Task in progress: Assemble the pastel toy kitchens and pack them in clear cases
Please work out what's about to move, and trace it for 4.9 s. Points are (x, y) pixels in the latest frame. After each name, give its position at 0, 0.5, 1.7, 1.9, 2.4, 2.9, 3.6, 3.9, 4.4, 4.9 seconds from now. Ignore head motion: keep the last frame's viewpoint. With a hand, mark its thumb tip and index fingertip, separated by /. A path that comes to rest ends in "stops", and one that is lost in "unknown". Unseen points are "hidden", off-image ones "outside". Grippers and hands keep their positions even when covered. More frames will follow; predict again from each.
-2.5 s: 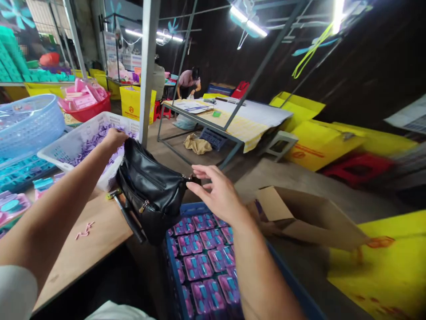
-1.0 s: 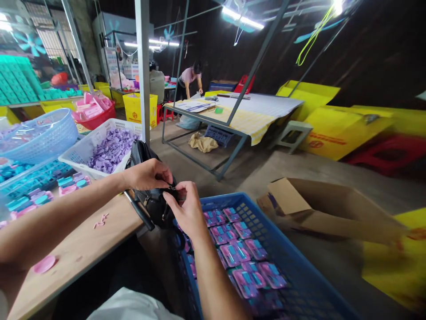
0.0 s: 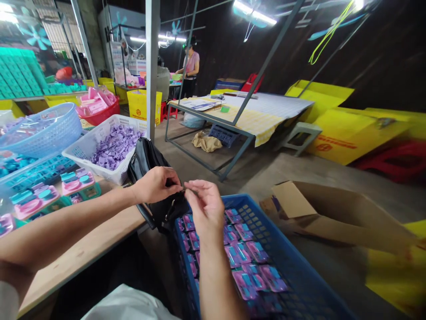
black leather handbag: (152, 178) (151, 178) (152, 190) stops
small pink toy sink bowl: hidden hidden (55, 249) (55, 249) (55, 249) (59, 248) (46, 244) (47, 246) (51, 246) (45, 249)
tiny pink toy faucet: hidden hidden hidden hidden (94, 235) (86, 238) (85, 236) (78, 235) (57, 236) (53, 241)
left hand: (180, 188)/(177, 190) (181, 185)/(180, 189) (48, 282)/(57, 274) outside/(7, 305) (30, 270)/(36, 263) (59, 251)/(58, 247) (45, 235)/(50, 242) (51, 239)/(56, 243) (55, 240)/(60, 244) (53, 244)/(57, 242)
right hand: (184, 190)/(189, 184) (173, 189)/(179, 183) (87, 242)/(82, 239) (75, 252)/(70, 249) (94, 233)/(94, 235) (87, 238)/(89, 239) (85, 235)/(86, 238) (80, 235)/(80, 238) (56, 238)/(63, 234) (56, 241)/(61, 241)

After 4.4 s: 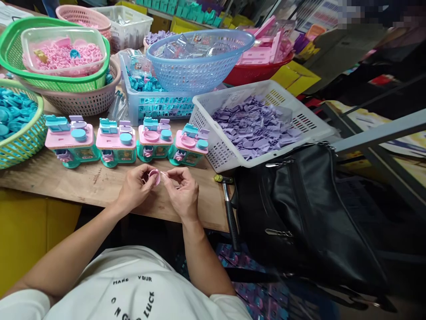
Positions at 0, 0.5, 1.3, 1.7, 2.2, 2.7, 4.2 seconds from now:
small pink toy sink bowl: (154, 177) (153, 178) (116, 164) (104, 147) (109, 150) (111, 145) (108, 143)
small pink toy sink bowl: (142, 189) (142, 189) (142, 189) (142, 189) (142, 189) (142, 189) (146, 177)
tiny pink toy faucet: (163, 173) (159, 175) (107, 164) hidden hidden hidden hidden
left hand: (158, 175)/(157, 178) (157, 176)/(158, 177) (120, 162)/(124, 167) (82, 144)/(96, 141) (99, 152)/(108, 147) (104, 153)/(111, 145) (150, 178)/(150, 178)
right hand: (163, 175)/(167, 175) (163, 178)/(165, 180) (117, 181)/(114, 175) (111, 143)/(112, 146) (112, 146)/(110, 152) (121, 150)/(116, 147) (151, 177)/(145, 174)

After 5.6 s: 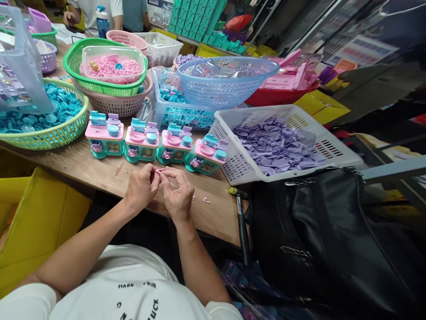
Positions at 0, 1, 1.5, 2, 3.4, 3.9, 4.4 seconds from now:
pink and teal toy kitchen: (105, 136) (105, 136) (103, 142) (103, 140) (102, 128) (105, 126) (105, 126)
small pink toy sink bowl: (157, 176) (131, 177) (87, 135) (91, 139) hidden (98, 124) (98, 124)
tiny pink toy faucet: (160, 172) (133, 174) hidden hidden hidden hidden hidden
left hand: (157, 173)/(157, 179) (133, 174)/(132, 177) (78, 136)/(88, 140) (81, 141)/(90, 136) (90, 121)/(93, 119) unknown
right hand: (163, 175)/(160, 176) (133, 175)/(132, 175) (99, 139)/(102, 144) (96, 139)/(100, 144) (91, 135)/(94, 134) (220, 53)/(235, 36) (221, 83)/(233, 63)

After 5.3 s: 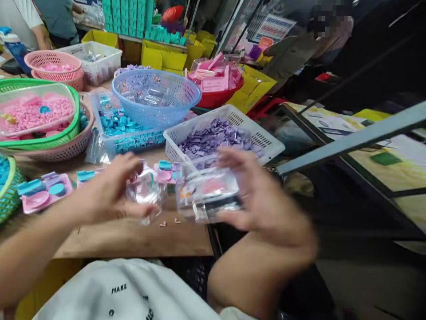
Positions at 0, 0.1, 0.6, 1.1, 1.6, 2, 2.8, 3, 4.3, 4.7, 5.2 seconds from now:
pink and teal toy kitchen: (168, 173) (168, 173) (168, 173) (168, 173) (168, 173) (169, 176) (165, 212) (167, 213) (174, 225) (172, 226) (169, 226)
clear plastic case: (146, 191) (142, 214) (145, 213) (152, 214) (195, 220) (198, 219) (195, 224) (195, 226) (166, 224) (166, 225) (160, 224)
clear plastic case: (142, 187) (140, 210) (142, 209) (143, 212) (119, 216) stops
stack of clear plastic cases: (186, 193) (190, 212) (210, 159) (209, 167) stops
left hand: (154, 195)/(141, 172) (151, 227)/(141, 206) (151, 223)/(137, 208) (140, 225)/(133, 217) (123, 226)/(120, 209) (161, 183)/(171, 157) (173, 240)/(153, 194) (173, 242)/(161, 194) (172, 241)/(167, 207) stops

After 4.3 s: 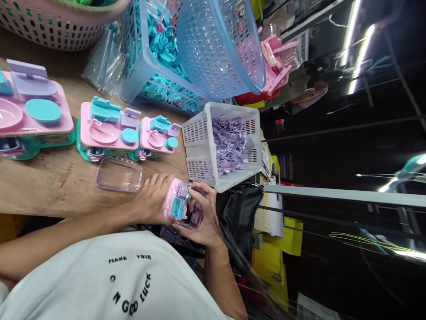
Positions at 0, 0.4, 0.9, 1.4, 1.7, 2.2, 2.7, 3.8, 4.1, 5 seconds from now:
pink and teal toy kitchen: (178, 203) (177, 203) (177, 204) (178, 203) (177, 203) (176, 200) (182, 154) stops
pink and teal toy kitchen: (157, 139) (157, 139) (157, 139) (157, 139) (157, 139) (157, 139) (157, 139) (157, 139) (163, 180) (176, 204)
clear plastic case: (190, 208) (188, 208) (185, 207) (183, 204) (184, 203) (185, 206) (196, 154) (197, 150) stops
clear plastic case: (120, 175) (120, 175) (120, 175) (120, 175) (120, 175) (120, 175) (121, 177) (233, 230) (182, 213) (191, 214)
left hand: (173, 216)/(176, 184) (173, 216)/(176, 187) (174, 218)/(176, 185) (177, 218)/(176, 183) (175, 219)/(177, 182) (171, 216)/(177, 179) (129, 196)/(136, 186) (210, 259)/(214, 247) (159, 206)/(171, 164) (171, 224)/(180, 176)
right hand: (173, 221)/(187, 191) (174, 222)/(185, 191) (176, 221)/(178, 188) (175, 220)/(172, 184) (176, 220)/(172, 182) (167, 218)/(189, 185) (182, 165)/(203, 138) (178, 241)/(244, 192) (185, 223)/(187, 200) (179, 226)/(191, 191)

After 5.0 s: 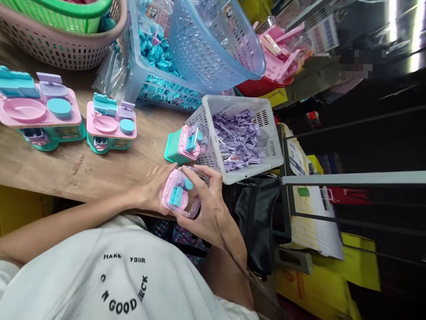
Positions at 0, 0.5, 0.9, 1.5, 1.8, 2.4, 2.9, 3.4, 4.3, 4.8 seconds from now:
pink and teal toy kitchen: (177, 192) (176, 192) (175, 192) (175, 193) (174, 192) (176, 191) (159, 171) (157, 109) (165, 102) (165, 102)
pink and teal toy kitchen: (111, 124) (111, 124) (111, 124) (111, 124) (111, 124) (111, 124) (111, 124) (113, 127) (147, 147) (151, 156)
small pink toy sink bowl: (105, 124) (105, 124) (105, 124) (105, 124) (105, 124) (105, 124) (105, 124) (122, 135) (149, 152) (160, 162)
clear plastic case: (184, 193) (180, 191) (178, 189) (180, 192) (179, 191) (181, 188) (163, 169) (162, 100) (169, 91) (169, 91)
stack of clear plastic cases: (231, 149) (231, 149) (231, 149) (231, 149) (231, 149) (231, 149) (231, 149) (231, 149) (231, 149) (280, 136)
left hand: (172, 212)/(180, 165) (177, 208)/(179, 171) (177, 211)/(178, 172) (172, 208)/(177, 175) (171, 207)/(178, 174) (176, 208)/(179, 172) (155, 188)/(145, 150) (116, 136)/(98, 91) (145, 164)/(152, 130) (147, 181)/(164, 120)
right hand: (177, 209)/(180, 168) (170, 211)/(177, 169) (170, 212)/(172, 170) (172, 212)/(178, 174) (173, 211)/(177, 173) (172, 207)/(174, 169) (147, 186)/(179, 168) (144, 107)/(178, 94) (217, 113)/(217, 92) (268, 152)/(259, 157)

